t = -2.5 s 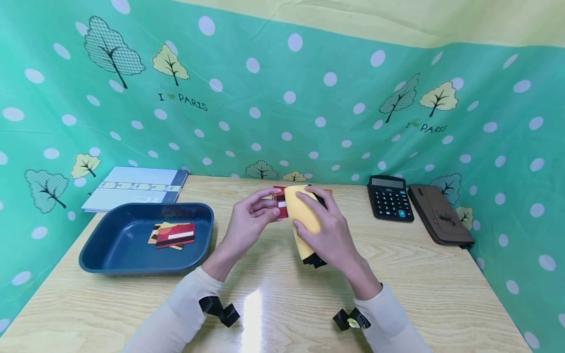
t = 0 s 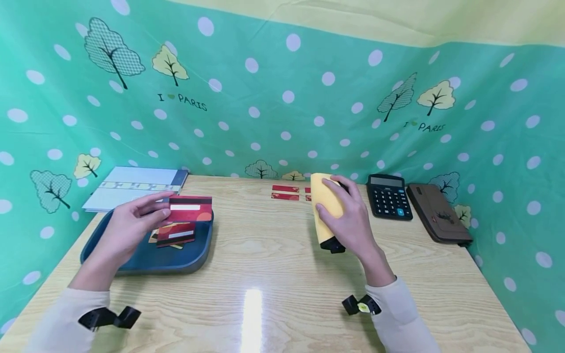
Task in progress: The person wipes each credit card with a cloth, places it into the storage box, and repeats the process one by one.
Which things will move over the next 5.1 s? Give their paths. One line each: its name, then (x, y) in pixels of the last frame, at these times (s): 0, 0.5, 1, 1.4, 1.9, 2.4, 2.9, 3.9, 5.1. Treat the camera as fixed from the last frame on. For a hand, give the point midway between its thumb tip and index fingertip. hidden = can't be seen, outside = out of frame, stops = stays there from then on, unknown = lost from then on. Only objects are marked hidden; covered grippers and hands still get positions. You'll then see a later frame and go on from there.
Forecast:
yellow cloth: (326, 211) (328, 211) (330, 210) (334, 209) (347, 204) (354, 202) (355, 202) (355, 203) (336, 207)
red credit card: (190, 209) (178, 223) (174, 225) (177, 233) stops
red credit card: (285, 192) (285, 192) (285, 192) (285, 192) (285, 192) (285, 192) (285, 192) (287, 191) (279, 181)
left hand: (163, 200) (158, 216) (153, 217) (154, 211) (223, 188) (266, 183) (276, 190) (273, 192) (260, 182)
right hand: (317, 193) (320, 193) (322, 192) (326, 191) (340, 186) (347, 184) (348, 184) (349, 184) (328, 190)

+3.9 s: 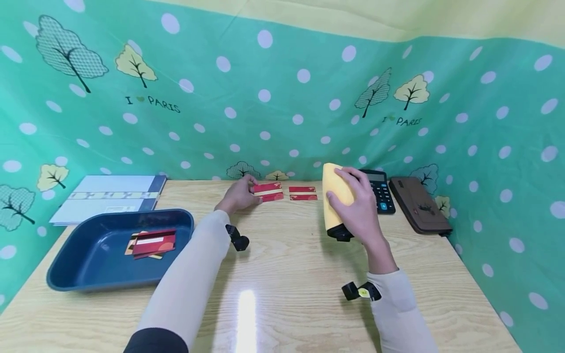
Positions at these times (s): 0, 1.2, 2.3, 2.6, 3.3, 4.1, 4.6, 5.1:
yellow cloth: (336, 201) (317, 206) (298, 215) (295, 217) (286, 222) (280, 227) (293, 218) (313, 207)
red credit card: (267, 192) (252, 184) (260, 197) (260, 198) (258, 203) (253, 206) (263, 205) (267, 204)
left hand: (255, 193) (238, 185) (245, 196) (246, 197) (253, 200) (256, 202) (255, 202) (251, 199)
right hand: (329, 182) (309, 189) (288, 199) (285, 201) (274, 208) (268, 214) (283, 202) (305, 190)

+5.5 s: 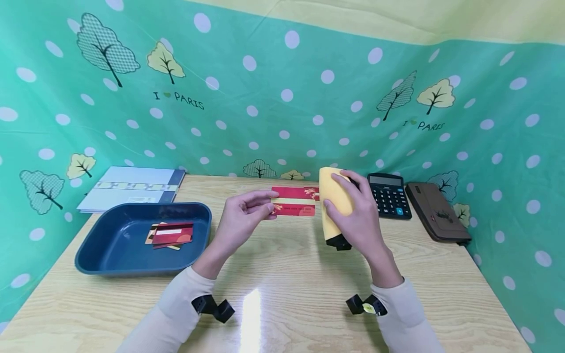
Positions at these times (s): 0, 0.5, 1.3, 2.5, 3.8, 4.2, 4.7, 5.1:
yellow cloth: (334, 207) (333, 208) (333, 208) (332, 209) (313, 218) (305, 223) (299, 226) (298, 228)
red credit card: (293, 201) (289, 202) (284, 196) (284, 195) (285, 196) (281, 200) stops
left hand: (271, 201) (267, 197) (263, 196) (262, 192) (268, 195) (272, 198) (276, 201) (276, 202)
right hand: (326, 190) (326, 190) (326, 190) (325, 191) (303, 202) (294, 208) (287, 213) (286, 214)

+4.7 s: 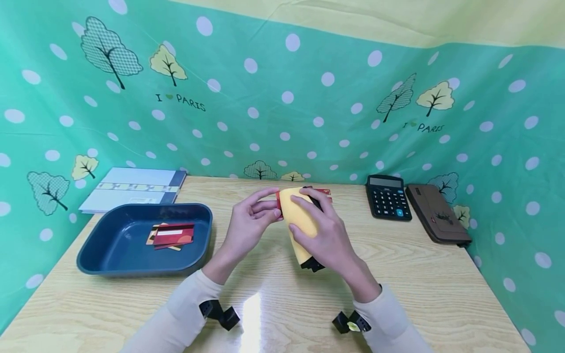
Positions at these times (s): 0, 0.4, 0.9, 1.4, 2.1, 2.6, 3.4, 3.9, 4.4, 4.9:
yellow cloth: (299, 227) (298, 228) (308, 221) (322, 214) (328, 211) (329, 212) (329, 211) (329, 211) (336, 208) (354, 202)
red credit card: (279, 202) (281, 203) (285, 204) (292, 201) (232, 195) (182, 210) (169, 226) (170, 226) (177, 234) (177, 234)
left hand: (276, 202) (277, 203) (276, 203) (272, 201) (207, 192) (153, 203) (145, 219) (146, 220) (158, 210) (228, 190)
right hand: (288, 213) (286, 215) (298, 206) (313, 198) (319, 195) (321, 194) (321, 194) (322, 194) (328, 191) (348, 184)

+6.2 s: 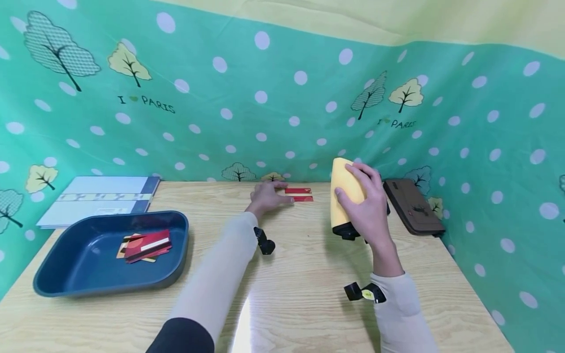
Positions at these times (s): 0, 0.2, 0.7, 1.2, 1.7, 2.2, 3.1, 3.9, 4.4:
yellow cloth: (344, 197) (345, 197) (347, 197) (345, 197) (337, 199) (318, 206) (291, 220) (283, 225) (275, 232)
red credit card: (298, 195) (298, 195) (294, 193) (288, 199) (235, 198) (208, 217) (214, 220) (211, 228) (203, 235)
left hand: (288, 192) (287, 193) (285, 196) (281, 194) (249, 185) (226, 198) (238, 201) (243, 204) (248, 207)
right hand: (339, 178) (340, 178) (342, 178) (341, 178) (332, 180) (312, 188) (282, 204) (271, 211) (262, 218)

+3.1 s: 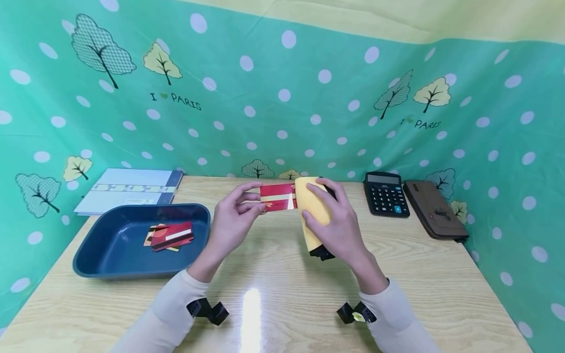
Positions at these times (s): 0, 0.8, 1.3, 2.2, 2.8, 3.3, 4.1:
yellow cloth: (312, 217) (304, 222) (296, 228) (302, 224) (323, 211) (328, 210) (328, 211)
left hand: (260, 196) (265, 199) (269, 202) (270, 205) (265, 202) (264, 203) (252, 196)
right hand: (303, 200) (292, 207) (283, 214) (292, 209) (315, 194) (320, 192) (320, 193)

